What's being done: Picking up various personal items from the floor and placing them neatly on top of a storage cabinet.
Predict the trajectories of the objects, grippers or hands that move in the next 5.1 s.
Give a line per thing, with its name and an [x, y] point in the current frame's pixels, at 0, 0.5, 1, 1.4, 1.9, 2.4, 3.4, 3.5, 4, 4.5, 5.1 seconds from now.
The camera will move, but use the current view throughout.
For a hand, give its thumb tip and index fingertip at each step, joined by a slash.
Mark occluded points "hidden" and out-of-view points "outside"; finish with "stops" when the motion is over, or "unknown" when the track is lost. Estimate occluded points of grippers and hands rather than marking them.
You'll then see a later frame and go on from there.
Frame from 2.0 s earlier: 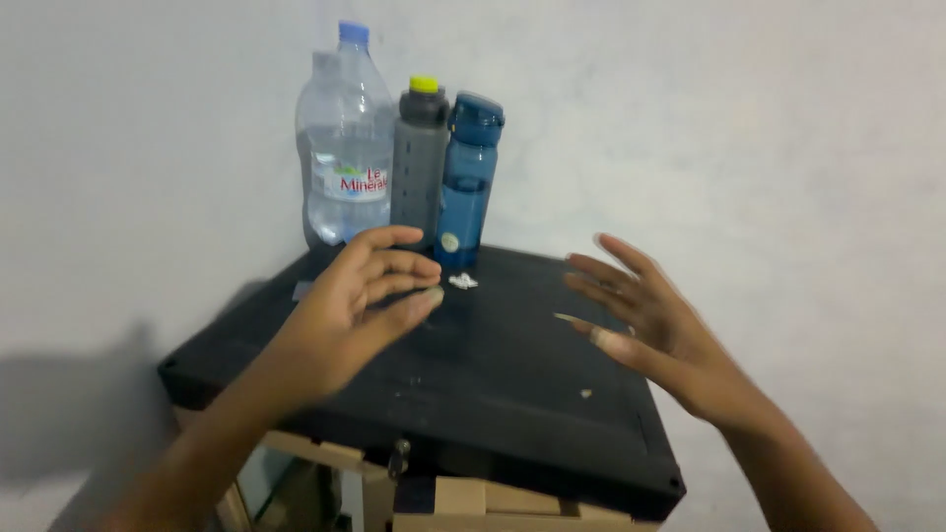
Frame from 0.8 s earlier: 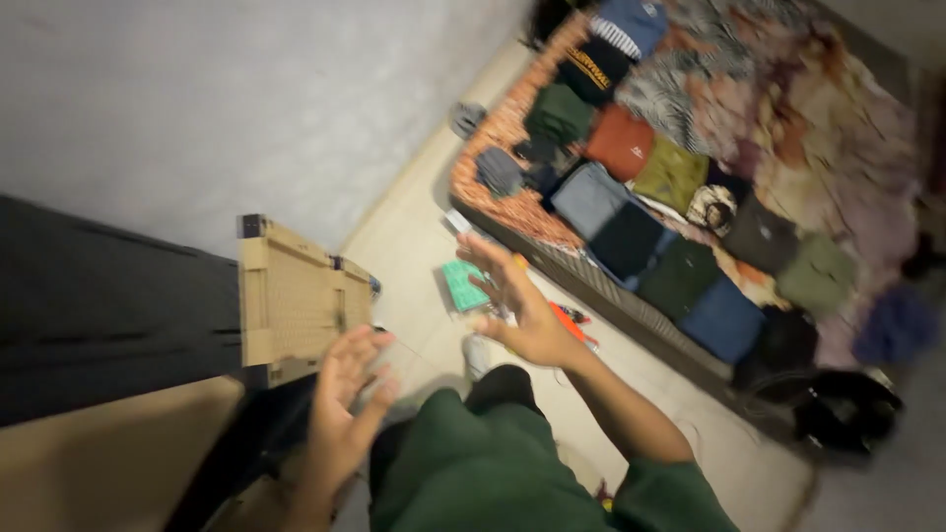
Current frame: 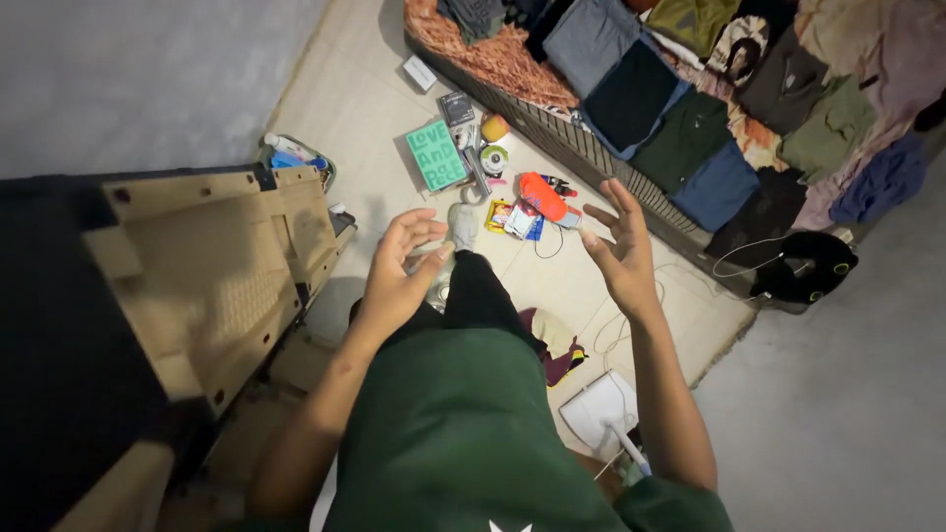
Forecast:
yellow and orange mug: [495, 129] [495, 129] [495, 129] [498, 120] [505, 119] [468, 145] outside outside outside hidden hidden
left hand: [447, 253]/[434, 217] [480, 169]/[473, 158] [462, 158]/[459, 151] [462, 162]/[459, 156] [467, 159]/[463, 154] [470, 169]/[460, 165] outside outside outside unknown
right hand: [584, 239]/[613, 182] [506, 166]/[525, 146] [509, 157]/[525, 147] [508, 150]/[510, 151] [506, 139]/[509, 134] [483, 192]/[479, 176] outside outside unknown

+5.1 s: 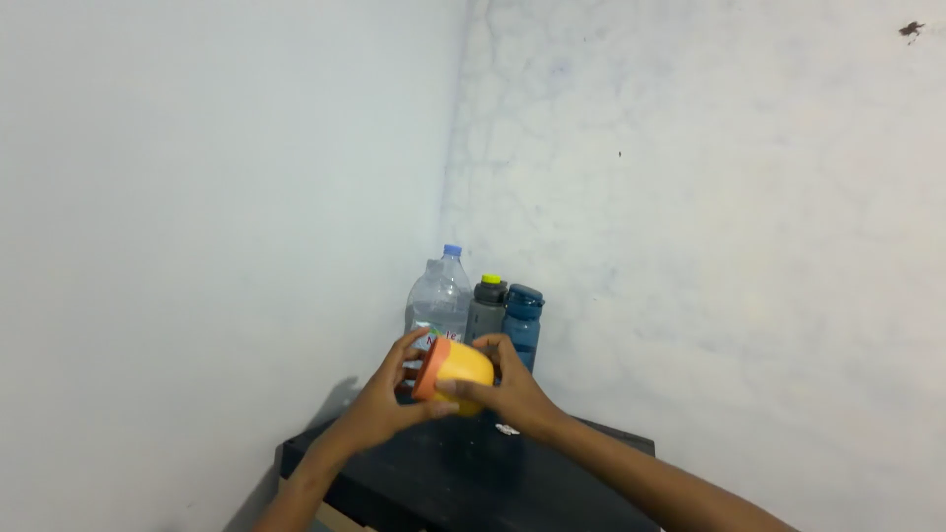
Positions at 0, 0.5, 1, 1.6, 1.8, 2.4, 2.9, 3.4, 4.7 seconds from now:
yellow and orange mug: [454, 374] [439, 302] [450, 229] [463, 257] [454, 256] [453, 253] [456, 260] hidden hidden
left hand: [447, 408]/[426, 330] [443, 331]/[427, 292] [464, 244]/[435, 223] [475, 266]/[444, 243] [467, 263]/[433, 243] [458, 258]/[423, 238] [491, 375]/[492, 328] outside outside
right hand: [453, 385]/[473, 345] [435, 305]/[459, 271] [461, 294]/[473, 263] [463, 314]/[470, 289] [467, 319]/[474, 294] [493, 331]/[504, 301] [608, 451]/[618, 400] outside unknown

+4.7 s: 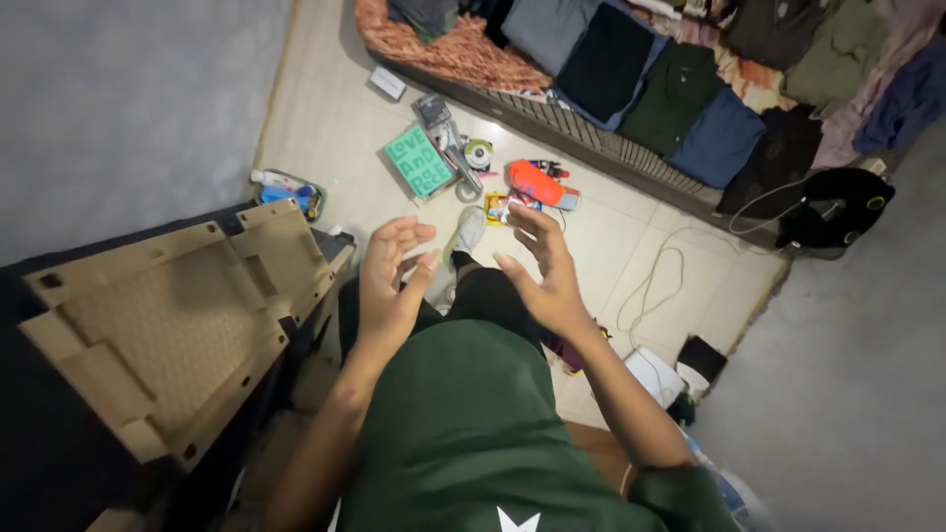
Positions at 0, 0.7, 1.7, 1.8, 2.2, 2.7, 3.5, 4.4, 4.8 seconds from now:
white smartwatch box: [387, 83] [387, 83] [387, 83] [387, 83] [387, 83] [387, 83] [387, 83] [387, 83] [416, 99]
black and blue headlamp box: [432, 111] [432, 111] [432, 111] [432, 111] [432, 111] [432, 111] [432, 111] [432, 111] [448, 131]
left hand: [432, 260]/[415, 222] [429, 152]/[422, 132] [447, 117]/[441, 100] [449, 116]/[443, 96] [464, 114]/[459, 91] [466, 100]/[462, 79] [425, 77]/[421, 66] [417, 124]/[392, 107] [426, 113]/[394, 92]
right hand: [503, 259]/[519, 210] [474, 182]/[495, 139] [504, 150]/[528, 110] [506, 145]/[531, 106] [529, 134]/[555, 94] [537, 121]/[560, 80] [474, 74]/[513, 41] [442, 126]/[459, 105] [443, 144]/[466, 124]

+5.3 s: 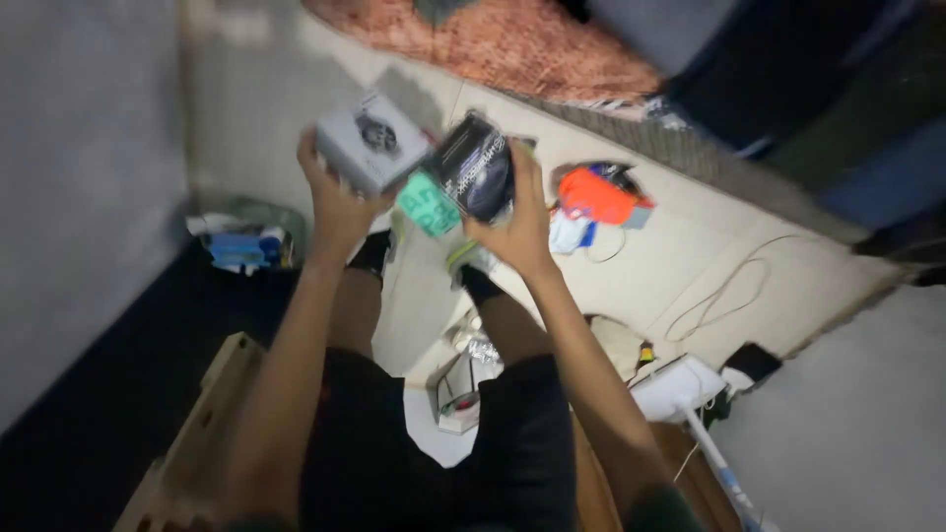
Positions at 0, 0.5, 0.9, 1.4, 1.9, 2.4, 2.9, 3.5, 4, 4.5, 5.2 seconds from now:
white smartwatch box: [372, 142] outside hidden hidden hidden hidden outside hidden outside hidden hidden
left hand: [400, 190]/[315, 129] outside unknown

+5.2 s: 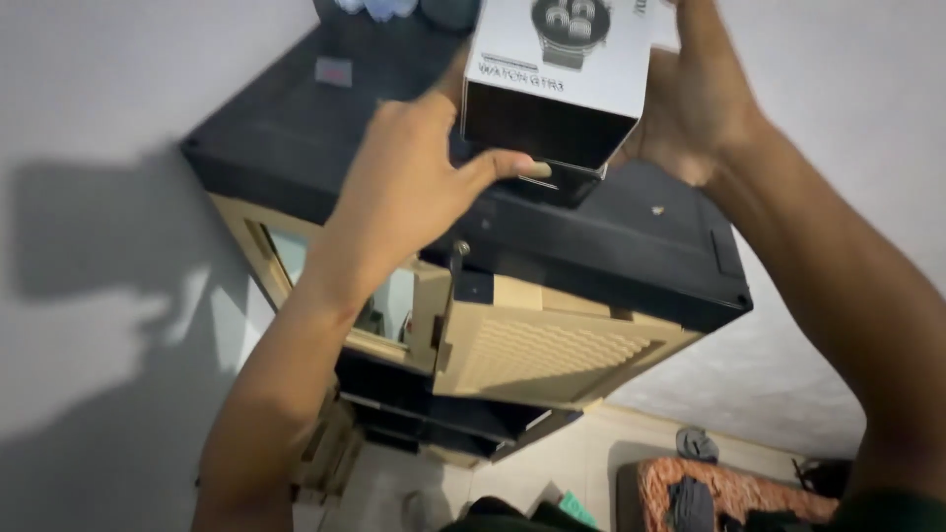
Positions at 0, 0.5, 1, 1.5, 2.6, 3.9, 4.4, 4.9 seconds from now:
white smartwatch box: [559, 71] [564, 76] [588, 84] [589, 42] [597, 6] hidden hidden hidden
black and blue headlamp box: [559, 177] [558, 169] [576, 162] [578, 107] [584, 74] [671, 72] hidden hidden
left hand: [535, 155]/[507, 49] [560, 157]/[532, 110] [575, 149]/[551, 118] [560, 109]/[550, 75] [538, 84]/[511, 64] [630, 472]/[666, 451] outside outside
right hand: outside/[574, 43] [634, 16]/[579, 66] [659, 57]/[615, 67] [599, 128]/[620, 31] [588, 55]/[609, 37] [816, 514]/[836, 429] outside outside

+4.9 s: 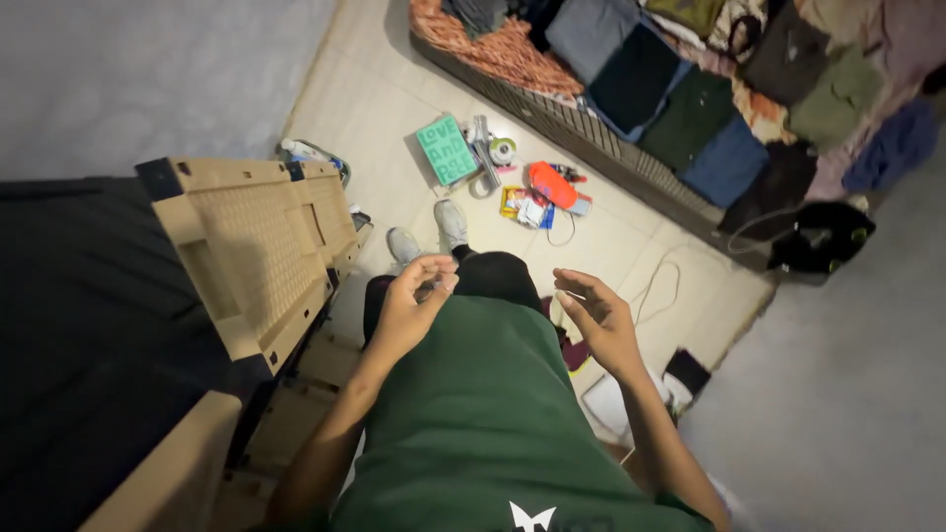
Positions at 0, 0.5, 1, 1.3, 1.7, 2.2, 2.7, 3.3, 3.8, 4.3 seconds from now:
slim gray box: [486, 163] [486, 163] [486, 163] [486, 163] [486, 163] [486, 176] [499, 180] [514, 157] [497, 76] [455, 232]
orange drawstring pouch: [551, 185] [551, 185] [551, 185] [551, 185] [551, 185] [559, 195] [559, 201] [600, 201] [596, 116] [518, 116]
left hand: [451, 285]/[451, 267] [475, 260]/[475, 242] [531, 211]/[531, 198] [541, 210]/[539, 202] [522, 201]/[521, 199] [500, 187]/[494, 196] [500, 194]/[492, 195] [510, 178]/[498, 169] [511, 111]/[472, 81] [532, 287]/[450, 290]
right hand: [562, 300]/[560, 272] [577, 325]/[581, 299] [619, 277]/[622, 263] [577, 228]/[581, 219] [553, 197]/[551, 197] [559, 189]/[537, 198] [559, 205]/[552, 205] [590, 221]/[599, 215] [613, 160]/[602, 136] [597, 140]/[544, 102]

